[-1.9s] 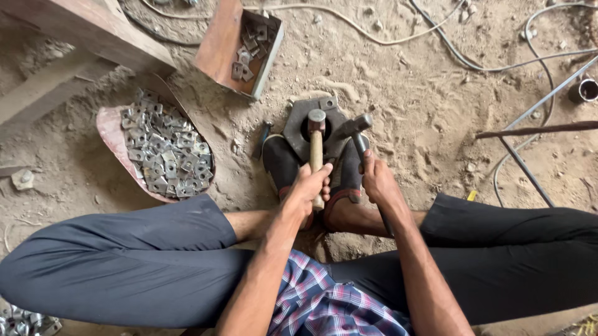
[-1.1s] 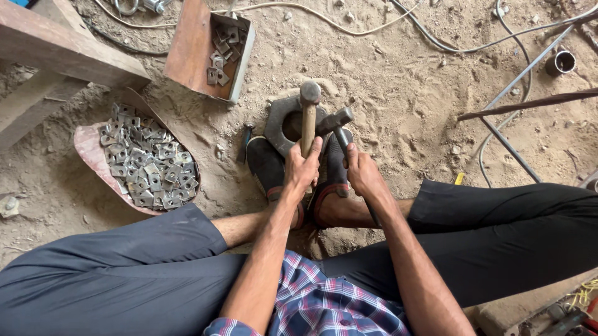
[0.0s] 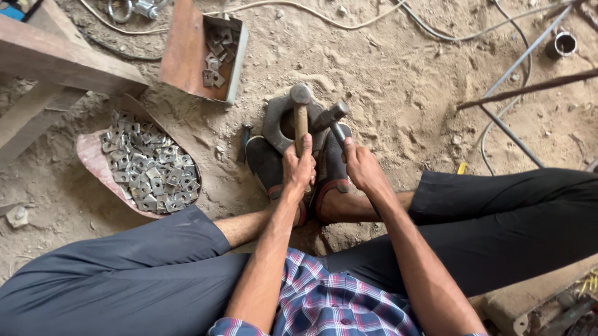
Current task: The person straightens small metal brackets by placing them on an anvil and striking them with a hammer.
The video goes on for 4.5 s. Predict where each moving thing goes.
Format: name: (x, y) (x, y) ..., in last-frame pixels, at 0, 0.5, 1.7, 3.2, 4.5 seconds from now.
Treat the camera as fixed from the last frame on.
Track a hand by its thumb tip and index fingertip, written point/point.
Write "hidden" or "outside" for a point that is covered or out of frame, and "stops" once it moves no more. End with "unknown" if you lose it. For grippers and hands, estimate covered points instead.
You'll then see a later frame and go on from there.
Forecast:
wooden-handled hammer: (301, 125) (301, 122) (291, 145) (288, 150) (288, 150)
heavy hammer with dark metal handle: (338, 133) (413, 96) (335, 140) stops
small metal bracket with hole: hidden hidden hidden (264, 88) (287, 99)
left hand: (307, 135)/(311, 153) (308, 134)/(313, 149) (293, 157)/(288, 176) (270, 87)/(266, 76) (292, 110)/(283, 90)
right hand: (351, 140)/(346, 166) (389, 138)/(380, 138) (341, 151)/(346, 168) (338, 156)/(343, 166) (341, 152)/(345, 163)

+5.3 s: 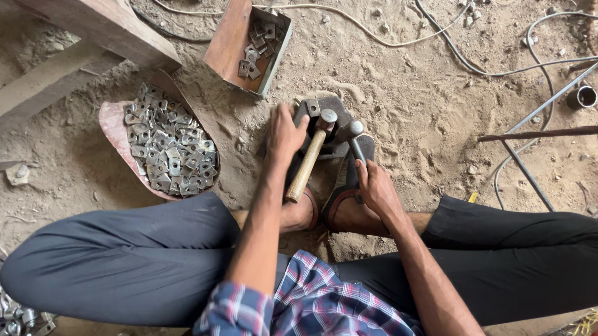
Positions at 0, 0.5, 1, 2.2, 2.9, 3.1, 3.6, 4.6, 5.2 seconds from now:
wooden-handled hammer: (313, 152) (318, 145) (292, 123) (302, 137) (301, 129) (301, 130) (312, 144) (302, 154) (302, 154)
heavy hammer with dark metal handle: (357, 150) (356, 149) (357, 147) (393, 114) (350, 148) stops
left hand: (309, 118)/(291, 108) (323, 164)/(306, 154) (302, 142)/(283, 130) (308, 160)/(291, 143) (310, 148)/(290, 133) (307, 154)/(288, 136) (322, 159)/(303, 157) (304, 113)/(301, 103) (305, 115)/(300, 102)
right hand: (361, 164)/(360, 175) (359, 160)/(358, 176) (362, 159)/(359, 177) (381, 136)/(382, 143) (352, 162)/(364, 169) (357, 160)/(358, 170) (354, 160)/(359, 172) (353, 159)/(360, 166) (353, 160)/(356, 171)

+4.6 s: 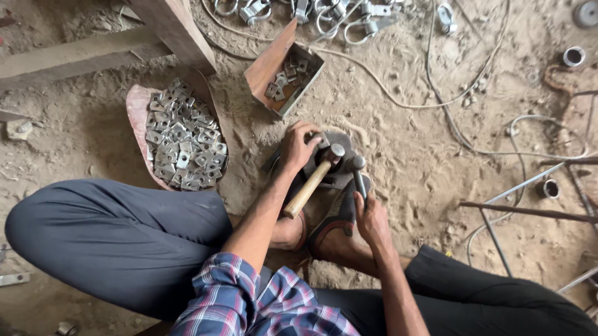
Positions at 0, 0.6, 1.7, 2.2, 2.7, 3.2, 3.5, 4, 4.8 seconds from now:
small metal bracket with hole: hidden hidden hidden hidden hidden hidden hidden (263, 126) (322, 136)
left hand: (321, 142)/(320, 132) (321, 144)/(319, 130) (272, 81)/(273, 73) (254, 66)/(255, 58) (225, 96)/(216, 101) (212, 119)/(185, 100) (203, 120)/(187, 113) (256, 121)/(255, 126) (324, 129)/(322, 125)
right hand: (357, 194)/(361, 203) (356, 195)/(357, 206) (352, 197)/(356, 206) (354, 193)/(355, 204) (358, 193)/(359, 206) (353, 195)/(352, 207) (351, 194)/(350, 206) (349, 195)/(349, 205) (354, 194)/(354, 203)

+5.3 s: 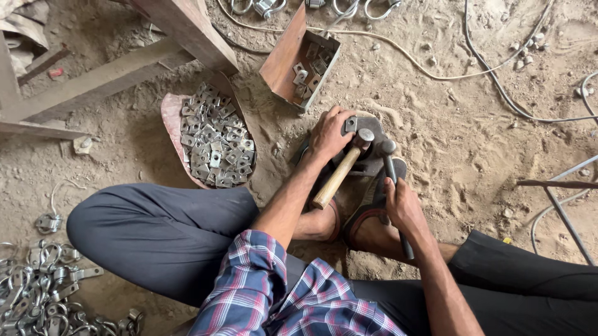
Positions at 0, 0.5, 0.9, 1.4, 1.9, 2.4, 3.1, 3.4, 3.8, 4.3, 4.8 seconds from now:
wooden-handled hammer: (344, 166) (344, 166) (348, 156) (350, 158) (346, 139) (335, 138) stops
heavy hammer with dark metal handle: (390, 168) (385, 169) (385, 167) (385, 167) (389, 167) (387, 168) (393, 152) (387, 131) (389, 152) (385, 157) (385, 157)
left hand: (353, 135)/(353, 113) (342, 142)/(332, 110) (356, 172)/(332, 162) (348, 181)/(335, 168) (348, 158)/(335, 146) (340, 156)/(324, 138) (332, 157)/(325, 144) (333, 159)/(326, 146) (331, 155)/(325, 142) (330, 156)/(323, 143) (329, 156)/(324, 148)
right hand: (390, 182)/(389, 193) (386, 181)/(384, 194) (384, 179)/(384, 194) (384, 179)/(382, 193) (388, 178)/(386, 190) (386, 179)/(385, 189) (399, 160)/(390, 173) (386, 147)/(378, 149) (394, 166)/(390, 177) (387, 168)/(387, 181) (387, 169)/(389, 180)

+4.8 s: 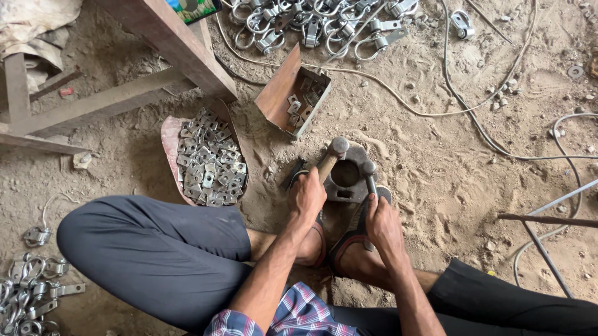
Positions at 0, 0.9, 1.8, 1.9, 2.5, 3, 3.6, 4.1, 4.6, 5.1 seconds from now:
wooden-handled hammer: (328, 164) (328, 164) (330, 168) (332, 169) (335, 168) (337, 170) stops
left hand: (319, 182)/(314, 174) (321, 180)/(315, 167) (333, 184)/(318, 168) (334, 185)/(321, 169) (336, 185)/(323, 173) (340, 185)/(324, 189) (339, 191)/(323, 189) stops

